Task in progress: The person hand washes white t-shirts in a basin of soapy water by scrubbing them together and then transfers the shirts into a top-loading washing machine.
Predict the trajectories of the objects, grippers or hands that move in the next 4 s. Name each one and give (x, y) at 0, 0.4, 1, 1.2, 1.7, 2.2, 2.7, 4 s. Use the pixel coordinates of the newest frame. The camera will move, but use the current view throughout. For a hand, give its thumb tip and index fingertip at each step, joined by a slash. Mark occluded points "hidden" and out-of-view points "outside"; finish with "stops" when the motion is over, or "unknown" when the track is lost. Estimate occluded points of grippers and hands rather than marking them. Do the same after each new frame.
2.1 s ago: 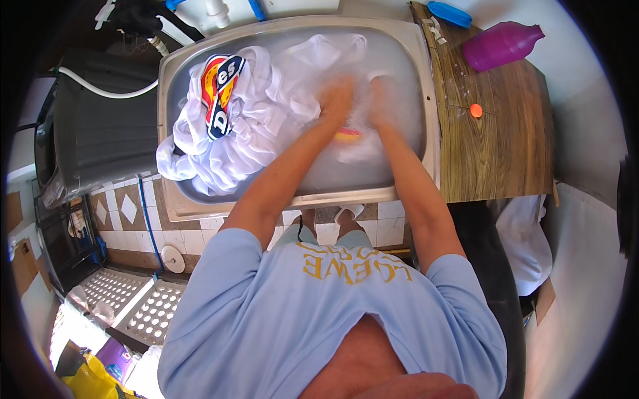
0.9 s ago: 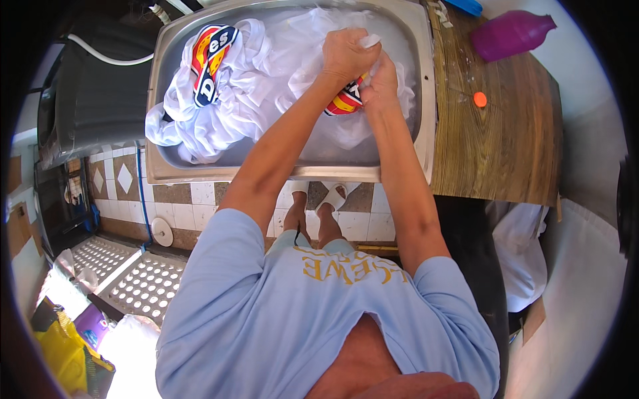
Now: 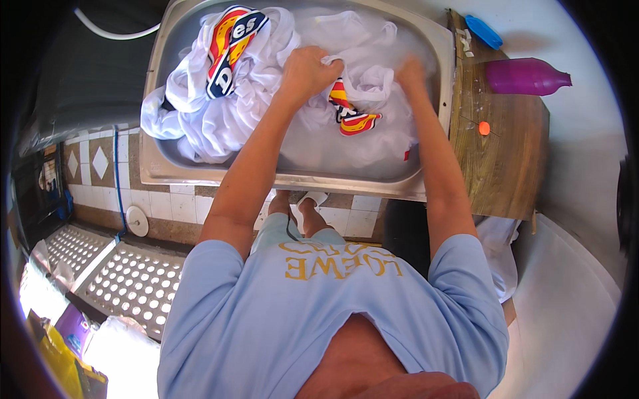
white t-shirt with colorful logo: (351, 105) (361, 103) (360, 107) (356, 108) (374, 97) (371, 93) (357, 84) (352, 94)
white soap bar: hidden (403, 46) (470, 73) hidden hidden hidden (474, 89) (474, 89)
left hand: (338, 63)/(325, 63) (340, 64)/(327, 63) (344, 66)/(331, 64) (337, 65)/(326, 61) (289, 20)/(299, 17) (305, 27)/(280, 10) (438, 78)/(439, 71) outside
right hand: (392, 67)/(402, 55) (405, 58)/(400, 42) (463, 74)/(471, 62) (439, 64)/(454, 61) (506, 88)/(502, 74) (489, 82)/(487, 58) (402, 47)/(389, 41) (388, 53)/(369, 42)

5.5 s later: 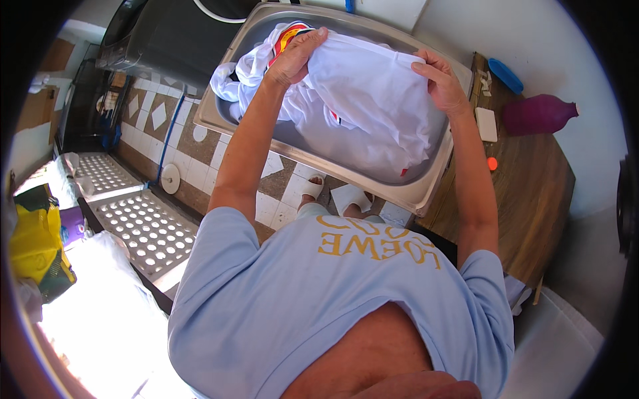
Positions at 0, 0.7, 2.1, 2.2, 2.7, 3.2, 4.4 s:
white t-shirt with colorful logo: (364, 100) (368, 107) (375, 106) (377, 109) (386, 113) (388, 112) (385, 105)
left hand: (326, 33)/(336, 39) (445, 97)/(428, 98) (431, 74)/(418, 80) (437, 82)/(424, 86) (405, 91)/(396, 78) (400, 86)/(396, 81) (414, 41)/(398, 55)
right hand: (416, 64)/(418, 67) (407, 76)/(391, 66) (434, 79)/(411, 73) (444, 84)/(422, 77) (423, 93)/(427, 94) (414, 92)/(411, 87) (411, 69)/(407, 76)

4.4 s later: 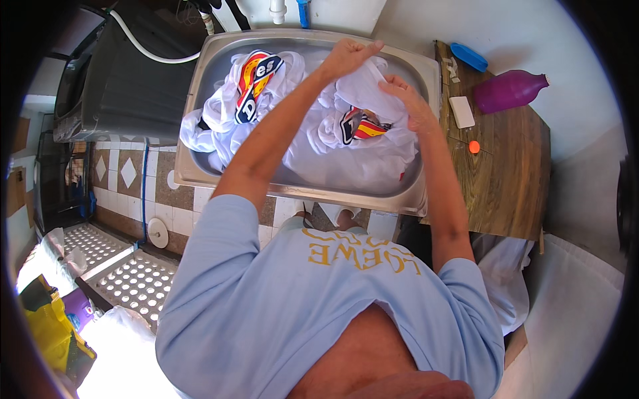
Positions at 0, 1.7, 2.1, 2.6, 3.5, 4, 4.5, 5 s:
white t-shirt with colorful logo: (364, 120) (377, 116) (378, 114) (375, 115) (382, 116) (378, 115) (373, 117) (367, 130)
left hand: (380, 47)/(366, 65) (379, 81)/(381, 67) (321, 71)/(319, 63) (324, 58)/(311, 55) (291, 79)/(285, 69) (291, 91)/(289, 82) (322, 64)/(320, 56) (364, 96)/(358, 89)
right hand: (384, 78)/(380, 84) (459, 42)/(443, 39) (488, 47)/(468, 39) (514, 43)/(486, 37) (537, 47)/(491, 39) (524, 48)/(477, 38) (511, 62)/(483, 46) (382, 94)/(387, 91)

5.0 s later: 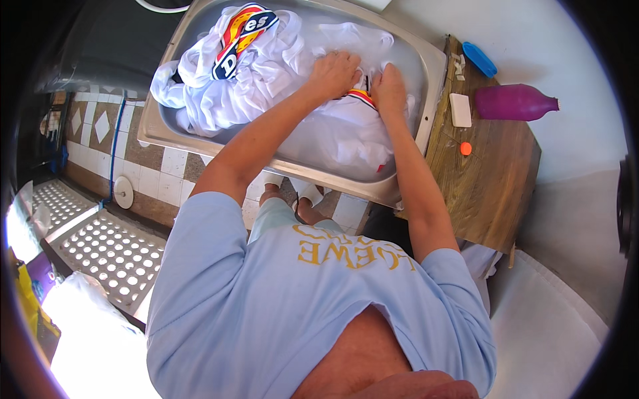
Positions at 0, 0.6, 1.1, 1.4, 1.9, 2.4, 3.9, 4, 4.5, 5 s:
white t-shirt with colorful logo: (354, 108) (356, 110) (371, 93) (352, 102) (382, 98) (385, 92) (348, 92) (344, 89) (354, 91) (348, 84)
left hand: (358, 72)/(353, 64) (356, 77)/(359, 74) (299, 27)/(288, 16) (366, 34)/(367, 21) (340, 105)/(341, 84) (302, 55)/(295, 37) (438, 132)/(428, 125) (426, 112)/(407, 110) (366, 19)/(352, 35) (325, 27)/(334, 28)
right hand: (378, 74)/(383, 72) (421, 64)/(416, 60) (529, 65)/(513, 53) (416, 41)/(414, 31) (467, 40)/(466, 39) (530, 50)/(523, 41) (399, 53)/(387, 53) (387, 60)/(377, 56) (421, 35)/(404, 41) (389, 80)/(408, 65)

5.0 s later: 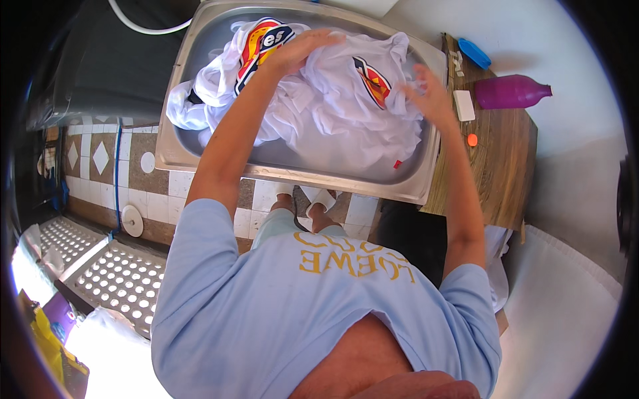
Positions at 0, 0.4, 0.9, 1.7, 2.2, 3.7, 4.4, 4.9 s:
white t-shirt with colorful logo: (364, 92) (372, 99) (385, 103) (364, 105) (359, 102) (348, 99) (368, 90) (367, 89)
left hand: (341, 39)/(346, 38) (365, 93)/(359, 63) (391, 70)/(387, 43) (356, 52)/(354, 55) (375, 53)/(372, 50) (300, 65)/(286, 52) (352, 29)/(356, 30) (355, 36)/(359, 36)
right hand: (402, 85)/(415, 69) (426, 90)/(428, 86) (406, 42)/(405, 43) (403, 106)/(402, 106) (388, 100)/(394, 101) (396, 94)/(391, 90) (431, 65)/(422, 68) (428, 72)/(419, 69)

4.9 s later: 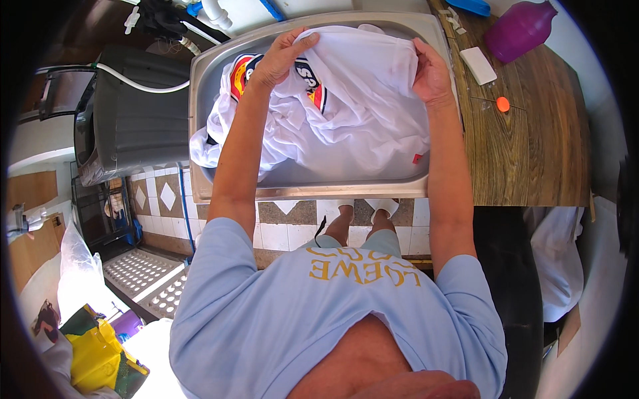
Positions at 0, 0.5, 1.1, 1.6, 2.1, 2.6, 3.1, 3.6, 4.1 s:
white t-shirt with colorful logo: (359, 85) (345, 96) (367, 89) (369, 103) (377, 96) (349, 91) (344, 91) (333, 93) (314, 105)
left hand: (319, 39)/(327, 37) (440, 105)/(423, 99) (333, 23)/(333, 45) (359, 69)/(340, 60) (367, 64)/(356, 42) (291, 34)/(317, 43) (286, 70)/(290, 51) (261, 96)/(251, 67) (234, 132)/(235, 111)
right hand: (418, 42)/(407, 43) (385, 67)/(373, 51) (428, 44)/(420, 55) (398, 70)/(404, 68) (384, 41)/(389, 51) (395, 97)/(399, 91) (421, 103)/(427, 91) (402, 87)/(405, 85) (414, 87)/(415, 82)

